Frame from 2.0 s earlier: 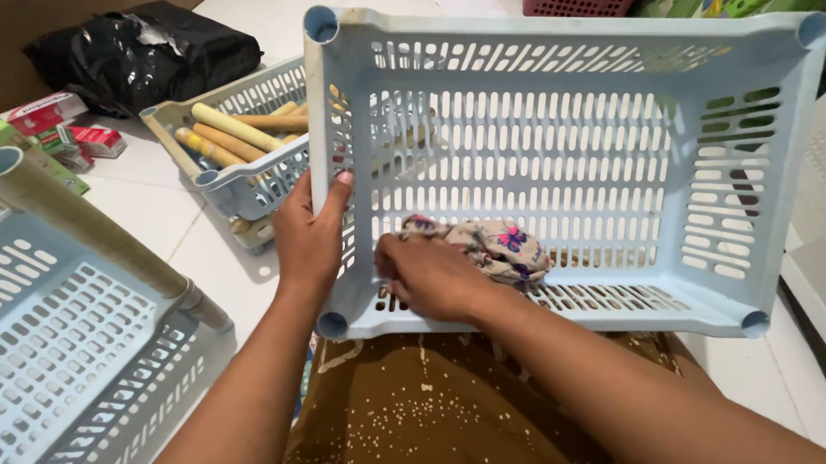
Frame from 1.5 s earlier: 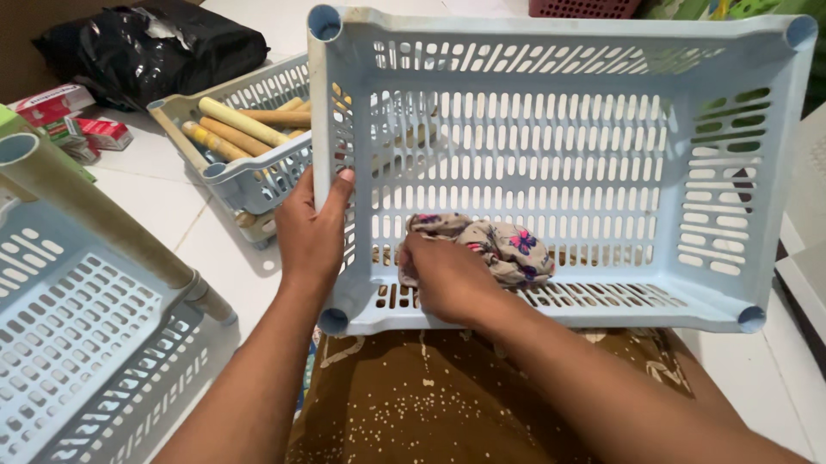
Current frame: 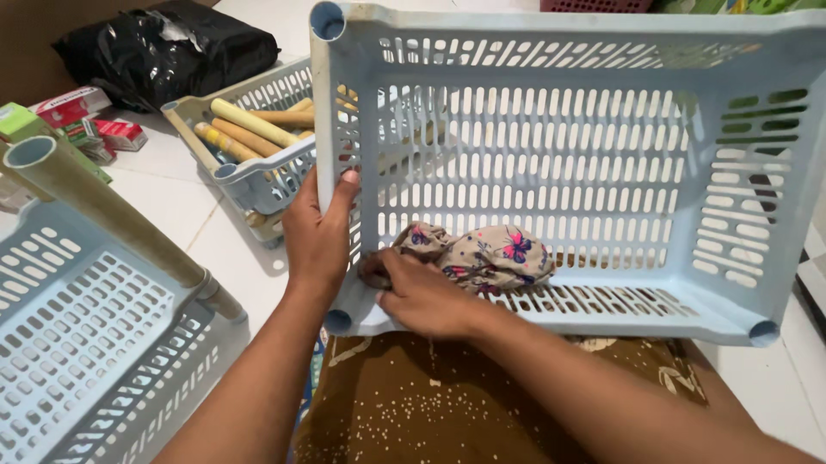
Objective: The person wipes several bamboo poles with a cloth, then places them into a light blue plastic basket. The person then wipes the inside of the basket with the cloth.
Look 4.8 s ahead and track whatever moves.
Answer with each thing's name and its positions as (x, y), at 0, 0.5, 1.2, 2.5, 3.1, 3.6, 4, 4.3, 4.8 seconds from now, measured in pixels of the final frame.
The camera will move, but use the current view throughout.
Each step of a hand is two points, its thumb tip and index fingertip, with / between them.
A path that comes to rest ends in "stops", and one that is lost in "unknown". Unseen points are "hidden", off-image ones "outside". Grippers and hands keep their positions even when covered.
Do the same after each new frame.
light blue slotted plastic basket: (552, 171) (542, 173) (544, 168) (543, 173) (528, 172) (530, 166) (530, 170) stops
beige floral cloth: (480, 255) (467, 261) (469, 256) (469, 255) (468, 254) (472, 250) (432, 258) (416, 273) (567, 270)
left hand: (352, 173)/(350, 161) (332, 166)/(349, 157) (333, 161)/(351, 162) (341, 166)/(348, 176) (344, 165)/(344, 180) (347, 166)/(345, 180) (351, 170)/(346, 178) stops
right hand: (382, 294)/(370, 267) (381, 330)/(358, 303) (393, 320)/(368, 304) (400, 291)/(413, 305) (412, 293)/(420, 301) (454, 286)/(457, 287) (432, 271)/(427, 243) (389, 288)/(379, 277) (574, 269)/(568, 261)

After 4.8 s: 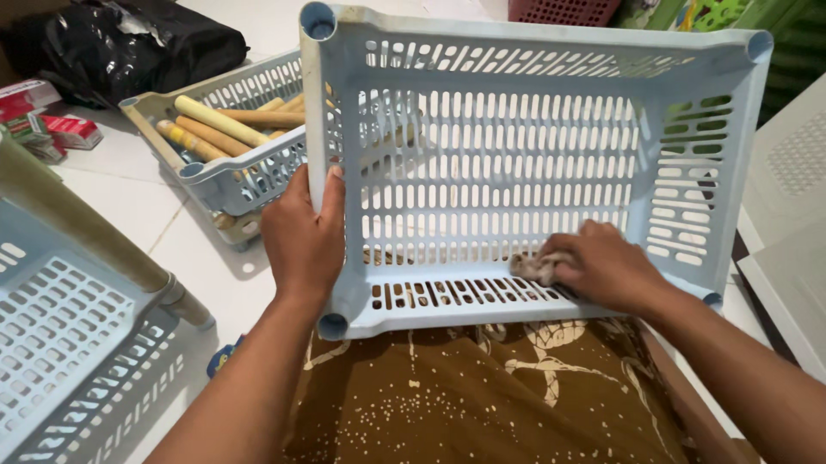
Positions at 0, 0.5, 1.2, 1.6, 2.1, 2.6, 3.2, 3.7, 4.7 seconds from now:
light blue slotted plastic basket: (514, 170) (512, 165) (509, 173) (508, 179) (496, 179) (505, 177) (510, 176) (506, 177) (514, 182)
beige floral cloth: (542, 267) (367, 297) (544, 270) (382, 163) (353, 259) (363, 284) (371, 285) (361, 277) (367, 241)
left hand: (336, 172)/(331, 180) (330, 167)/(325, 175) (332, 159)/(332, 173) (326, 173)/(321, 192) (322, 175)/(320, 198) (310, 174)/(322, 191) (309, 164)/(321, 185) (308, 167)/(319, 189) (316, 177)/(328, 194)
right hand: (549, 266)/(543, 259) (367, 309)/(366, 297) (552, 275)/(551, 269) (397, 147)/(396, 139) (346, 244)/(350, 217) (347, 248)/(364, 225) (352, 233)/(370, 233) (341, 224)/(358, 207) (346, 178)/(364, 178)

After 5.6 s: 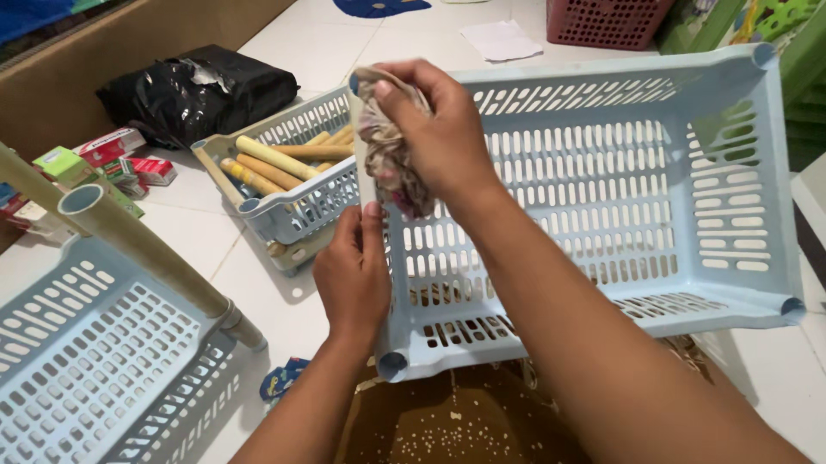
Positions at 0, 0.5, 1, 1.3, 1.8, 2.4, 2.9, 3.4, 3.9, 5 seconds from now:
light blue slotted plastic basket: (552, 213) (530, 220) (530, 217) (513, 221) (536, 226) (546, 227) (522, 236) (539, 227) (532, 229) (567, 294)
beige floral cloth: (391, 148) (381, 246) (410, 335) (471, 348) (472, 355) (483, 349) (617, 312) (685, 306) (686, 300) outside
left hand: (370, 210)/(374, 233) (293, 217)/(369, 209) (400, 227)/(375, 174) (392, 219)/(371, 171) (385, 219)/(375, 175) (392, 224)/(382, 177) (422, 216)/(388, 151) (563, 336)/(556, 319) (560, 336)/(549, 324) outside/(760, 423)
right hand: (382, 90)/(371, 82) (357, 221)/(349, 207) (426, 359)/(403, 348) (500, 359)/(475, 372) (466, 359)/(455, 342) (503, 365)/(479, 339) (616, 288)/(617, 294) (691, 287)/(681, 292) (688, 280)/(682, 285) (800, 347)/(814, 327)

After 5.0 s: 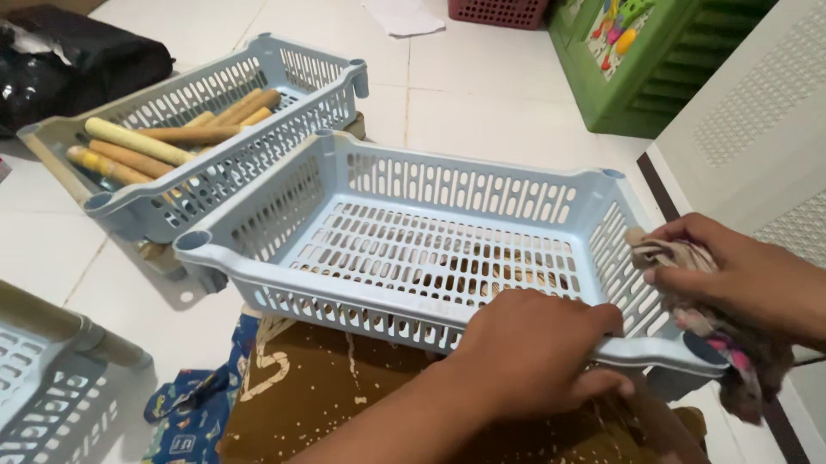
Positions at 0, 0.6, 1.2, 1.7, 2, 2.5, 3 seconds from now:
light blue slotted plastic basket: (445, 255) (485, 233) (396, 234) (381, 233) (371, 241) (356, 247) (386, 231)
beige floral cloth: (710, 316) (550, 325) (236, 318) (389, 318) (484, 342) (530, 361) (550, 303)
left hand: (643, 403)/(607, 345) (441, 399)/(418, 348) (252, 301)/(247, 241) (257, 301)/(248, 272) (285, 313)/(282, 265) (311, 312)/(303, 280) (455, 356)/(436, 317)
right hand: (648, 274)/(660, 255) (481, 328)/(488, 300) (177, 288)/(208, 234) (364, 302)/(382, 271) (402, 309)/(438, 294) (461, 341)/(472, 324) (495, 270)/(498, 260)

